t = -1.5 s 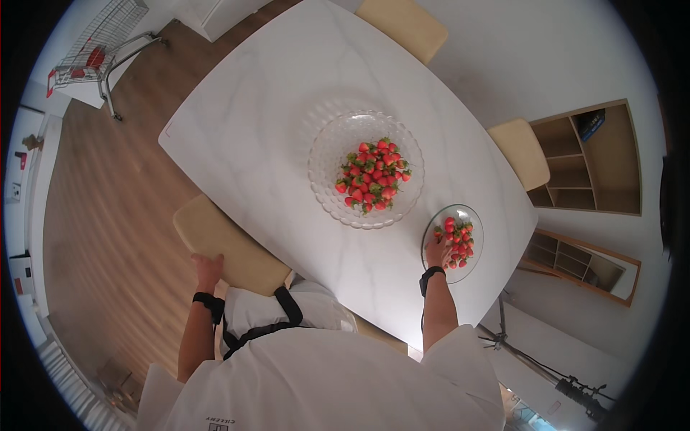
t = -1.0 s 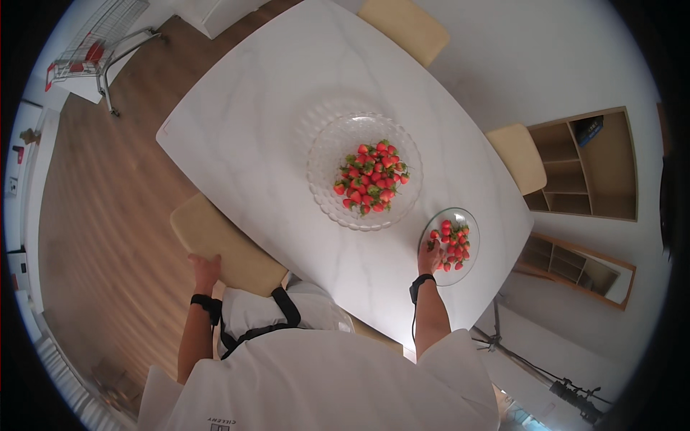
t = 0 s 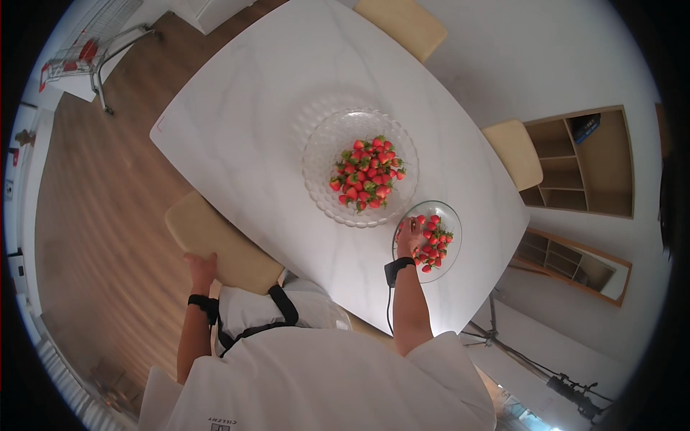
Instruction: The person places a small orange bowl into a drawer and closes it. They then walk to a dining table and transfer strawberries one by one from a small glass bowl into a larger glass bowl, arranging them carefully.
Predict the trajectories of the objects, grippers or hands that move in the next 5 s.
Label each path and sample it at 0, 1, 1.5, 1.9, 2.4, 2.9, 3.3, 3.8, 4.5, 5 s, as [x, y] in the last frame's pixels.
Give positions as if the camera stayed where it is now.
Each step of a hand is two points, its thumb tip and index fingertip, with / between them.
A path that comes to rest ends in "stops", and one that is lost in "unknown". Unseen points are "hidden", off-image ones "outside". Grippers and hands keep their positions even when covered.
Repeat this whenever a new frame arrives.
handful of red strawberries: [415, 225] [395, 207] [359, 192] hidden hidden hidden hidden hidden hidden hidden
right hand: [407, 220]/[410, 219] [403, 198]/[405, 192] [359, 182]/[374, 168] [337, 192]/[351, 166] [344, 187]/[360, 169] [358, 172]/[360, 170] [367, 167]/[366, 164] [366, 171]/[366, 170] [368, 169]/[369, 169] [370, 173]/[372, 168]

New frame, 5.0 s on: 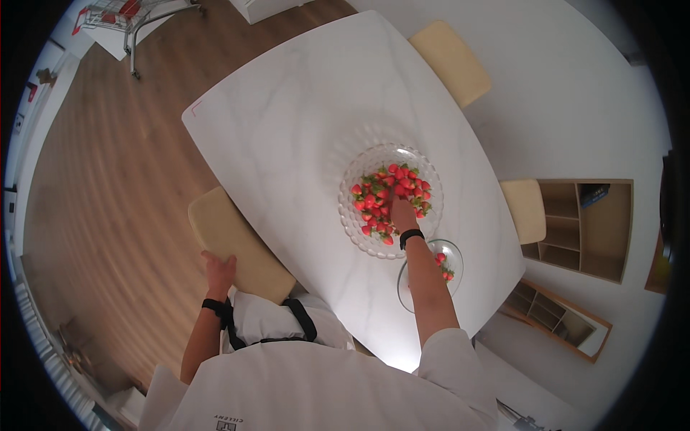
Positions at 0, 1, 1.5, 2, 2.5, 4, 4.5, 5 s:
handful of red strawberries: hidden hidden hidden hidden [419, 280] [419, 257] [423, 256] [423, 264]
left hand: [230, 257]/[210, 253] [230, 258]/[210, 253] [230, 257]/[206, 252] [230, 256]/[201, 248] [228, 252]/[199, 243] [229, 254]/[209, 249] stops
right hand: [393, 205]/[395, 201] [387, 206]/[392, 207] [388, 202]/[390, 200] [393, 217]/[395, 208] [409, 281]/[430, 277] [417, 251]/[427, 249] [421, 248]/[424, 247] [426, 253]/[430, 253]

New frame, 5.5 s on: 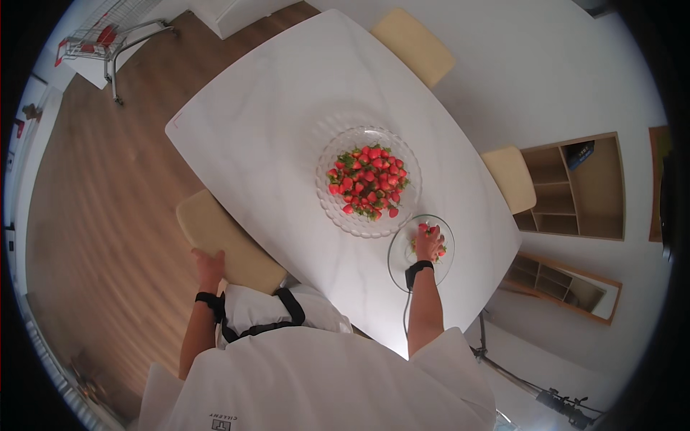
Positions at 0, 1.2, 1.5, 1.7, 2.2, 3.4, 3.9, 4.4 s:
handful of red strawberries: [429, 232] [383, 184] hidden hidden hidden hidden hidden hidden
handful of red strawberries: hidden [426, 247] [424, 247] [415, 254] [402, 255] [406, 229] [412, 225] [407, 232]
right hand: [419, 227]/[435, 222] [390, 194]/[399, 183] [411, 226]/[432, 223] [410, 246]/[426, 240] [398, 247]/[406, 245] [407, 226]/[414, 218] [405, 228]/[417, 216] [403, 227]/[410, 223]

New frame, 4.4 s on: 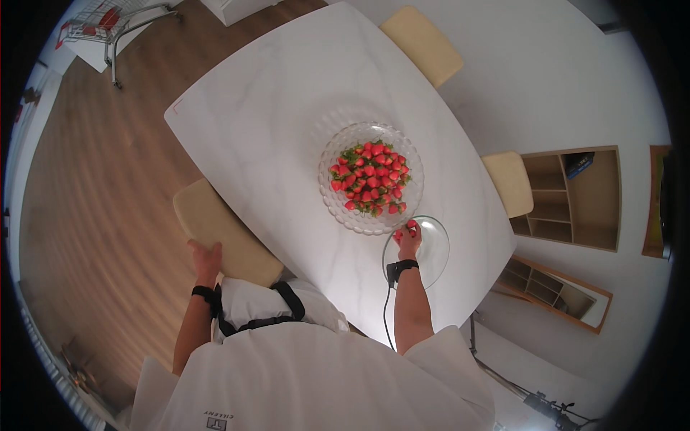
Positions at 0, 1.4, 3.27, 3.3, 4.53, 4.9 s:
handful of red strawberries: hidden hidden [365, 209] [365, 209] [417, 237] hidden
right hand: [402, 225]/[409, 222] [400, 223]/[403, 218] [383, 228]/[399, 217] [371, 222]/[387, 209] [406, 236]/[411, 230] [366, 200]/[373, 180]

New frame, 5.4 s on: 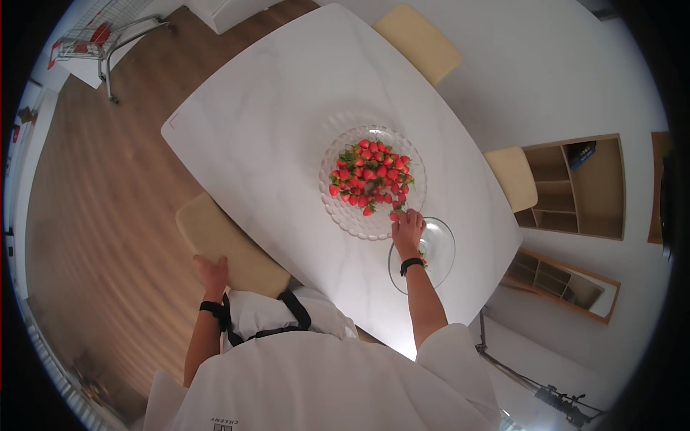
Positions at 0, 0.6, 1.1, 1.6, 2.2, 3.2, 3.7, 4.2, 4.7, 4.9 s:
handful of red strawberries: hidden [382, 203] [399, 212] [415, 245] hidden hidden hidden hidden hidden hidden
handful of red strawberries: hidden hidden hidden [371, 198] [367, 193] [386, 207] [424, 248] [424, 247] [431, 245] hidden
right hand: [398, 224]/[402, 214] [373, 212]/[380, 194] [386, 215]/[388, 204] [414, 245]/[419, 239] [355, 200]/[364, 187] [378, 213]/[383, 205] [416, 246]/[421, 244] [417, 252]/[420, 250] [419, 244]/[433, 237] [400, 208]/[415, 191]

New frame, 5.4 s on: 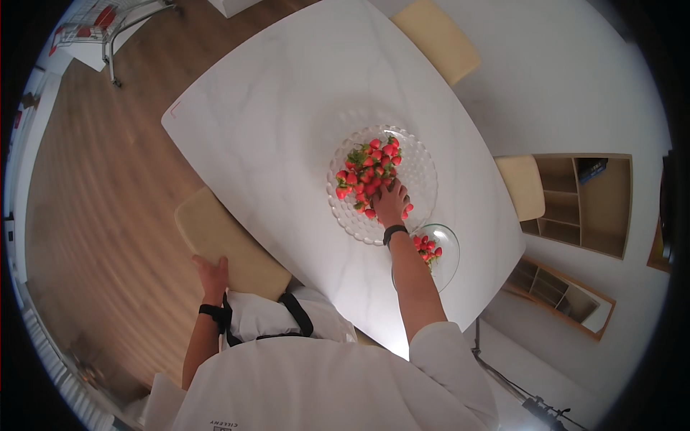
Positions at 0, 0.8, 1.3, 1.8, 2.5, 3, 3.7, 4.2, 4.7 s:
handful of red strawberries: [391, 195] [425, 257] hidden hidden hidden hidden hidden hidden hidden
handful of red strawberries: hidden [380, 205] [373, 200] [397, 210] [425, 244] hidden hidden hidden hidden
handful of red strawberries: hidden hidden hidden hidden [378, 192] [373, 188] [419, 250] [422, 270] [420, 256]
right hand: [376, 196]/[383, 186] [427, 253]/[431, 252] [354, 203]/[368, 184] [381, 209]/[386, 199] [420, 241]/[426, 235] [357, 189]/[370, 178] [413, 246]/[421, 237] [417, 271]/[437, 269] [411, 253]/[431, 249]

